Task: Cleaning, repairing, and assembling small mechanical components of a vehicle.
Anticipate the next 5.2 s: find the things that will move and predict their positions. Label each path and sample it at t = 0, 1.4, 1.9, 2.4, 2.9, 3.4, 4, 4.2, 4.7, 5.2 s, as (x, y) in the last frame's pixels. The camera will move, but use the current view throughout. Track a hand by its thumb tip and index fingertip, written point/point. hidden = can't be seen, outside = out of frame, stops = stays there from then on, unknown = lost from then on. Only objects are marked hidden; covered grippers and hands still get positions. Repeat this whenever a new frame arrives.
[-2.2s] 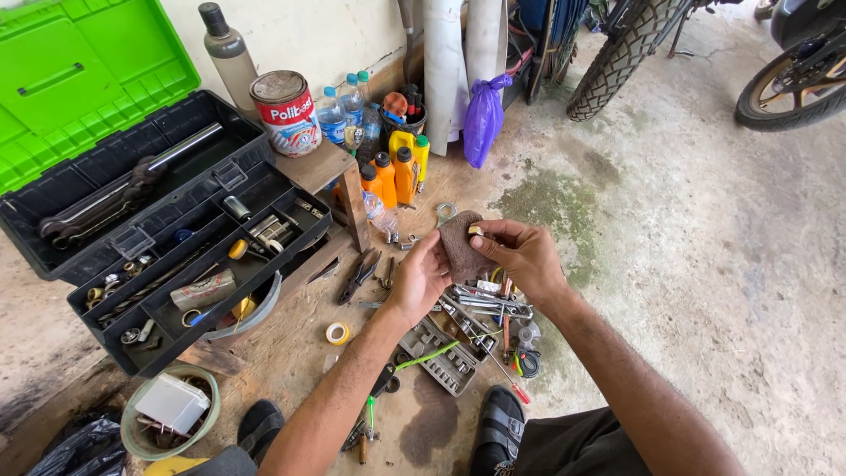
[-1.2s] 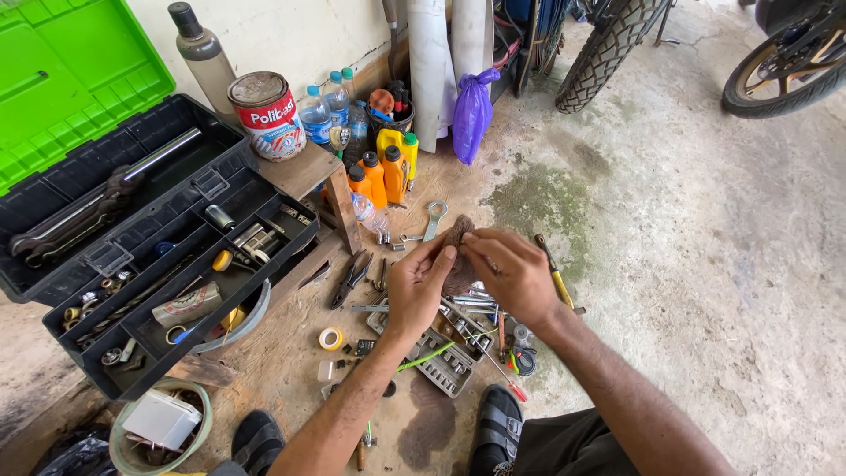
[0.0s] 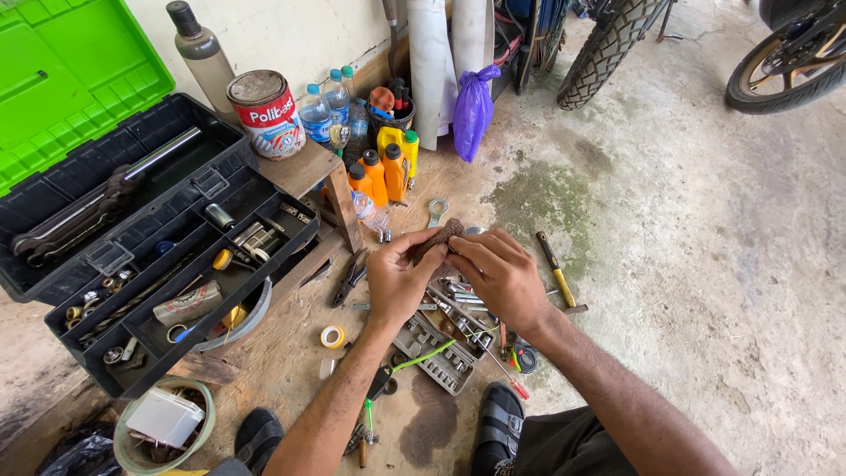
brown cleaning rag: (444, 238) (440, 247) (458, 254) (441, 281) (449, 245) (452, 235) (440, 246) (438, 249) (443, 249) (448, 249)
left hand: (440, 249)/(439, 229) (460, 255)/(448, 224) (461, 259)/(458, 230) (441, 244)/(445, 237) (450, 250)/(449, 240) (458, 262)/(453, 244) (448, 253)/(427, 252) (449, 259)/(427, 263) (444, 255)/(423, 238) (454, 261)/(438, 238)
right hand: (450, 260)/(455, 240) (462, 242)/(475, 200) (467, 241)/(466, 216) (452, 264)/(459, 209) (454, 259)/(467, 212) (464, 252)/(468, 220) (457, 252)/(465, 228) (456, 258)/(460, 235) (458, 253)/(459, 221) (463, 257)/(468, 228)

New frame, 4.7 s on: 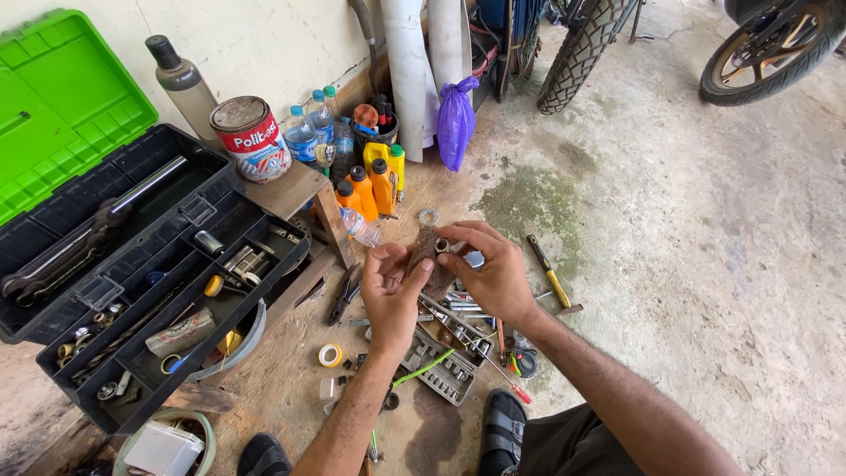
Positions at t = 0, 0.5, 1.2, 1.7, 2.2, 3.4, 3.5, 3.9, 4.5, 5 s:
brown cleaning rag: (426, 259) (430, 258) (422, 262) (428, 266) (428, 267) (441, 272) (437, 271) (449, 274) (455, 273) (448, 274)
small brass nut: (442, 245) (447, 252) (441, 263) hidden hidden (425, 255) (427, 256) (433, 257) (442, 259) (433, 259)
left hand: (427, 265)/(406, 250) (437, 270)/(420, 248) (427, 265)/(409, 250) (435, 271)/(423, 258) (438, 269)/(427, 258) (420, 256)/(419, 247) (422, 257)/(418, 249) (434, 263)/(426, 256) (435, 261)/(434, 252) (427, 261)/(425, 247)
right hand: (440, 261)/(439, 231) (446, 265)/(448, 237) (439, 272)/(437, 253) (437, 284)/(452, 270) (440, 287)/(457, 273) (460, 243)/(436, 252) (449, 256)/(433, 242) (448, 256)/(442, 257) (455, 256)/(444, 252) (444, 266)/(435, 248)

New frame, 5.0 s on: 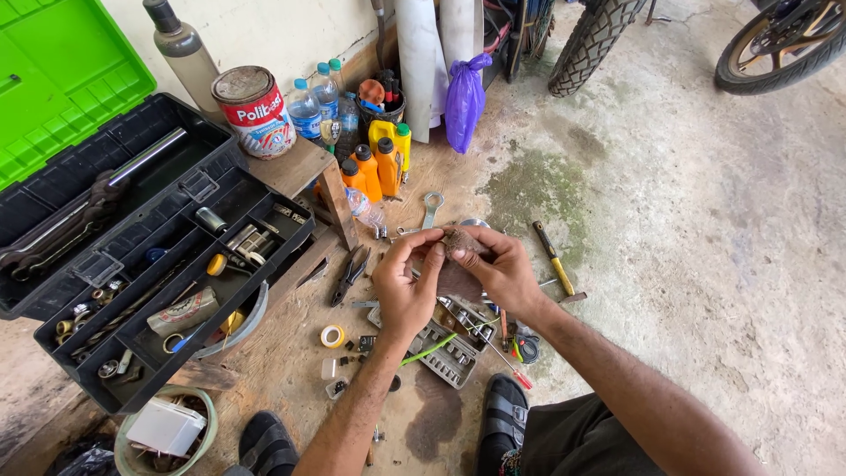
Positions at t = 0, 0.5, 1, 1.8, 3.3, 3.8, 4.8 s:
left hand: (439, 248)/(437, 233) (433, 247)/(433, 235) (436, 250)/(437, 230) (441, 254)/(444, 230) (442, 258)/(417, 261) (441, 265)/(415, 268) (437, 260)/(435, 245)
right hand: (456, 253)/(446, 234) (445, 269)/(442, 227) (457, 253)/(461, 212) (461, 252)/(455, 229) (458, 245)/(448, 230) (455, 252)/(446, 232) (464, 239)/(451, 232)

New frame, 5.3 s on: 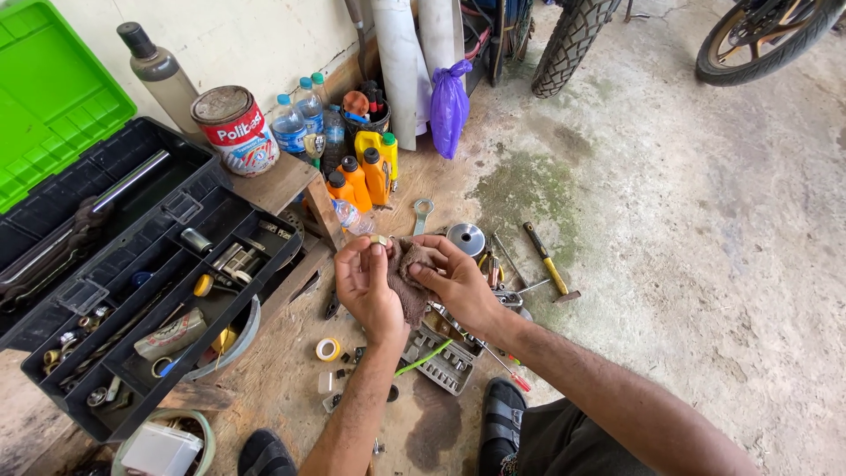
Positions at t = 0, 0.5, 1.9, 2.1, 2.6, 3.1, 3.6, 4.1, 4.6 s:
brown cleaning rag: (411, 275) (395, 290) (425, 252) (430, 261) (431, 265) (445, 261) (434, 267) (406, 283) (334, 292)
small brass nut: (379, 241) (344, 232) (403, 241) (409, 248) (413, 248) (424, 255) (414, 257) (382, 257) hidden
left hand: (378, 249)/(367, 242) (342, 242)/(331, 234) (402, 253)/(393, 243) (410, 260)/(400, 249) (413, 258)/(407, 247) (419, 262)/(417, 255) (413, 262)/(404, 257) (380, 263)/(369, 250) (313, 277)/(297, 252)
right hand: (413, 270)/(409, 245) (400, 288)/(392, 270) (425, 249)/(421, 222) (423, 256)/(420, 236) (423, 264)/(415, 239) (437, 251)/(434, 234) (426, 263)/(423, 241) (411, 259)/(393, 248) (312, 305)/(295, 257)

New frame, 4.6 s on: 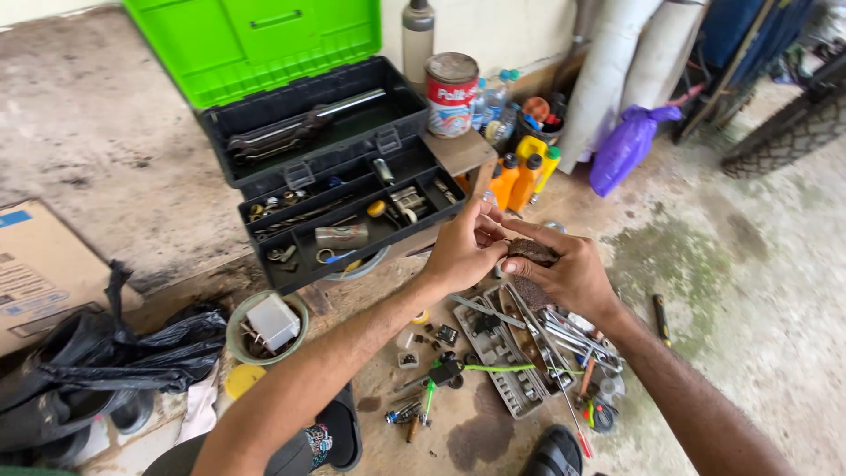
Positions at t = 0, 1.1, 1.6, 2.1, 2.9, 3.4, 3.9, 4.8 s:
brown cleaning rag: (529, 267) (419, 201) (410, 196) (374, 214) (343, 240) (349, 237) (409, 179) (437, 192)
small brass nut: hidden (367, 162) (357, 163) (309, 182) (286, 200) (285, 198) hidden hidden
left hand: (505, 247)/(499, 220) (348, 182)/(344, 174) (343, 190)/(336, 193) (292, 191)/(288, 183) (267, 211)/(269, 210) (268, 209)/(275, 201) (325, 195)/(329, 194) (373, 211)/(373, 203)
right hand: (506, 269)/(507, 223) (368, 170)/(373, 159) (359, 171)/(361, 158) (309, 189)/(315, 179) (281, 209)/(297, 208) (283, 205)/(298, 200) (367, 160)/(382, 142) (434, 182)/(423, 158)

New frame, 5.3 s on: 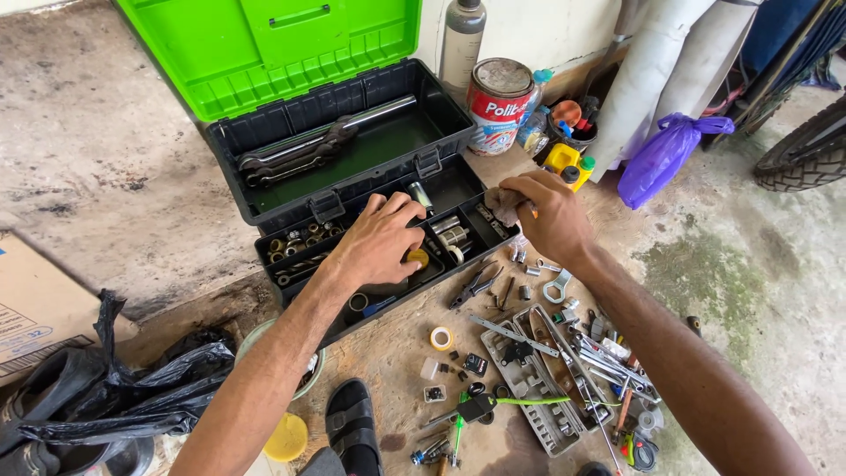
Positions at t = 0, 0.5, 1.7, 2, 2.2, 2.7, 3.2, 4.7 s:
brown cleaning rag: (504, 205) (471, 205) (414, 222) (414, 222) (414, 222) (414, 222) hidden hidden
bunch of steel wrenches: (611, 365) (611, 365) (611, 365) (611, 365) (611, 365) (611, 365) (611, 365) (590, 355)
left hand: (414, 268)/(406, 255) (412, 250)/(446, 245) (498, 273)/(502, 271) (531, 309)/(530, 310) (545, 327)/(550, 326) (573, 337)/(575, 337) (585, 340)/(588, 340) (594, 372)/(602, 377)
right hand: (525, 204)/(506, 185) (492, 209)/(494, 187) (594, 313)/(572, 284) (648, 349)/(630, 330) (664, 366)/(649, 355) (671, 372)/(660, 363) (646, 380)/(637, 371) (631, 376)/(624, 373)

